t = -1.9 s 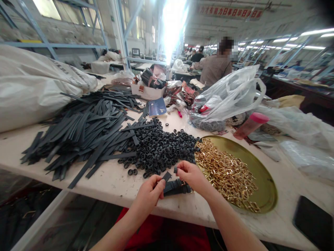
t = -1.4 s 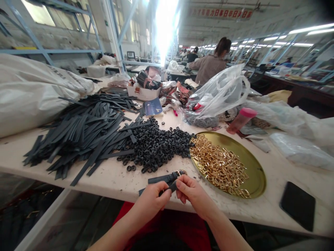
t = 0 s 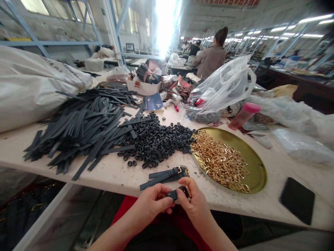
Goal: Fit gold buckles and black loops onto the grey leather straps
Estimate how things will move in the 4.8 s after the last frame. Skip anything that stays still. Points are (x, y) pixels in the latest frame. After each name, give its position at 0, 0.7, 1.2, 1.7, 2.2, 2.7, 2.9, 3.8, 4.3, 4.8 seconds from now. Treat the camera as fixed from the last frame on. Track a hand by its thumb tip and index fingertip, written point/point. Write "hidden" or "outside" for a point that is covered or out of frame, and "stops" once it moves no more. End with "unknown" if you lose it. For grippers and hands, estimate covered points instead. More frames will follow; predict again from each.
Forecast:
grey leather strap with gold buckle: (174, 195) (175, 203) (169, 191) (180, 183) stops
grey leather strap: (117, 149) (117, 149) (121, 149) (120, 152) (163, 215) (162, 188) (162, 186) (173, 180) (173, 190) (173, 185)
small black loop: hidden hidden hidden hidden hidden hidden (183, 148) (184, 170) (185, 182) (183, 183)
left hand: (175, 202)/(174, 198) (176, 210)/(178, 219) (117, 150)/(121, 147) (130, 151)/(128, 150) (169, 212)/(168, 201) (170, 176)/(169, 174) (170, 174)/(170, 172) (171, 184)/(167, 189) (170, 195)/(172, 203) (171, 189)/(171, 198)
right hand: (177, 190)/(179, 189) (180, 198)/(174, 198) (178, 185)/(186, 169) (181, 177)/(185, 166) (184, 179)/(182, 179) (187, 150)/(187, 149) (184, 150)/(182, 150) (186, 169)/(184, 170) (185, 184)/(185, 183) (183, 184)/(184, 182)

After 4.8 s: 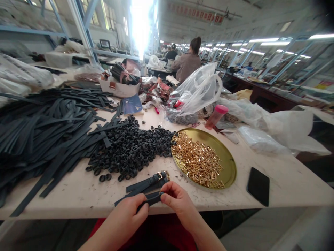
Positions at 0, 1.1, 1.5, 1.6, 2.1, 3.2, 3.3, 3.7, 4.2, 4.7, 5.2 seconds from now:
grey leather strap: (150, 201) (157, 188) (153, 194) (154, 194) (151, 195) (154, 207) (154, 208) (155, 214) (154, 217) (154, 197) (147, 186)
small black loop: (161, 195) (155, 189) (151, 198) (152, 199) (148, 198) hidden hidden hidden hidden hidden hidden
gold buckle: hidden (173, 182) (162, 191) (163, 192) (158, 205) (151, 209) (151, 210) (151, 216) (154, 210) (151, 198) hidden
left hand: (148, 205)/(148, 216) (163, 194)/(163, 194) (160, 198)/(159, 196) (161, 198)/(161, 197) (156, 201)/(156, 204) (154, 213)/(153, 221) (154, 215)/(152, 223) (152, 221)/(151, 233) (155, 215)/(154, 227) (157, 206)/(154, 196) (146, 187)/(150, 191)
right hand: (160, 197)/(163, 193) (174, 179)/(176, 183) (161, 191)/(160, 190) (161, 192)/(160, 190) (157, 207)/(155, 201) (160, 202)/(159, 206) (161, 204)/(160, 208) (155, 216)/(160, 212) (158, 217)/(162, 218) (154, 200)/(156, 200) (164, 156)/(163, 156)

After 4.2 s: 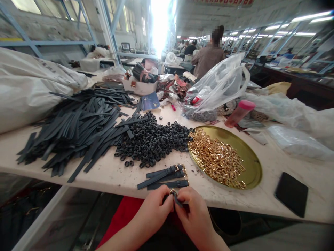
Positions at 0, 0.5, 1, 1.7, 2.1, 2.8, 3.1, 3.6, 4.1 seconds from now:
grey leather strap: (173, 197) (173, 181) (166, 172) (168, 183) (170, 186) (166, 186) (172, 189) (175, 202) (175, 200)
gold buckle: (173, 192) (170, 182) hidden hidden (166, 183) (166, 184) (183, 181) (186, 199) (187, 196)
small black loop: hidden hidden (180, 147) (173, 179) (172, 185) (172, 184) (178, 184) hidden hidden
left hand: (174, 196)/(173, 205) (175, 189)/(172, 181) (165, 173)/(168, 176) (171, 183)/(172, 187) (170, 187)/(170, 179) (168, 189)/(168, 188) (173, 192)/(170, 191) (175, 203)/(175, 199) (173, 206)/(173, 202)
right hand: (177, 198)/(180, 199) (172, 184)/(174, 184) (180, 149)/(180, 149) (175, 178)/(174, 177) (181, 178)/(175, 186) (174, 181)/(172, 185) (176, 182)/(179, 181) (179, 193)/(176, 196) (180, 191)/(175, 196)

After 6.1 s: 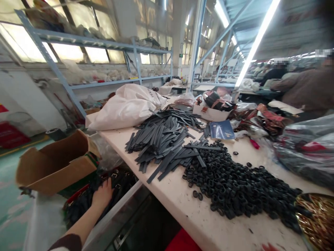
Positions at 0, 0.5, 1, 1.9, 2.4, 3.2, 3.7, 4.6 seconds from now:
grey leather strap: (162, 165) (165, 161) (157, 164) outside outside outside outside (272, 246)
small black loop: hidden hidden hidden (268, 233) outside outside outside outside
left hand: (112, 188)/(111, 179) (154, 173)/(150, 174) (162, 165)/(159, 162) outside outside outside outside outside

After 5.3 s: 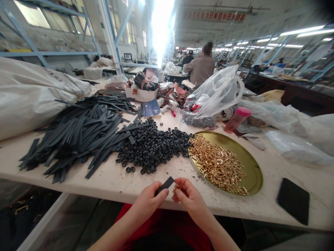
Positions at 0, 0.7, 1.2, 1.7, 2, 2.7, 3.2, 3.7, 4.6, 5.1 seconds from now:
grey leather strap: (164, 187) (171, 195) (171, 199) (172, 197) (174, 197) (175, 202) (177, 198) (175, 197) (169, 198) (172, 197)
gold buckle: (176, 188) (176, 188) (175, 194) (175, 190) (178, 192) (177, 197) stops
left hand: (168, 191)/(166, 196) (170, 197)/(169, 208) (170, 204)/(172, 212) (172, 201)/(172, 209) (172, 202)/(171, 210) (175, 205)/(175, 214) (174, 202)/(175, 211) (178, 199)/(178, 209) (176, 197)/(176, 203) (180, 196)/(177, 205)
right hand: (174, 189)/(174, 183) (178, 188)/(174, 186) (177, 189)/(168, 189) (177, 187)/(169, 186) (180, 186)/(171, 186) (177, 199)/(172, 192) (182, 198)/(174, 192) (177, 198)/(172, 192) stops

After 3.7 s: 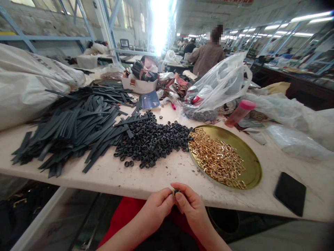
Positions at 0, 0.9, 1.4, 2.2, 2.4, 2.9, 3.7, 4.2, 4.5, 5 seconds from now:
grey leather strap: (175, 192) (169, 194) (172, 193) (169, 190) (168, 195) (166, 199) (169, 195) (173, 195) (174, 194) (173, 199)
gold buckle: (174, 191) (173, 191) (175, 192) (173, 189) (174, 192) (171, 197) (169, 196) (170, 199) stops
left hand: (177, 195)/(177, 205) (176, 193)/(175, 199) (180, 193)/(176, 201) (177, 191)/(172, 196) (180, 198)/(175, 202) (172, 206)/(173, 189) (168, 203)/(169, 209) (172, 199)/(169, 207) (172, 198)/(169, 208) (174, 203)/(167, 210)
right hand: (177, 194)/(171, 187) (177, 195)/(171, 188) (179, 196)/(171, 188) (185, 191)/(179, 187) (178, 194)/(177, 191) (175, 197)/(173, 196) (174, 195)/(174, 195) (173, 197)/(175, 199) (175, 195)/(176, 198) (173, 201)/(177, 201)

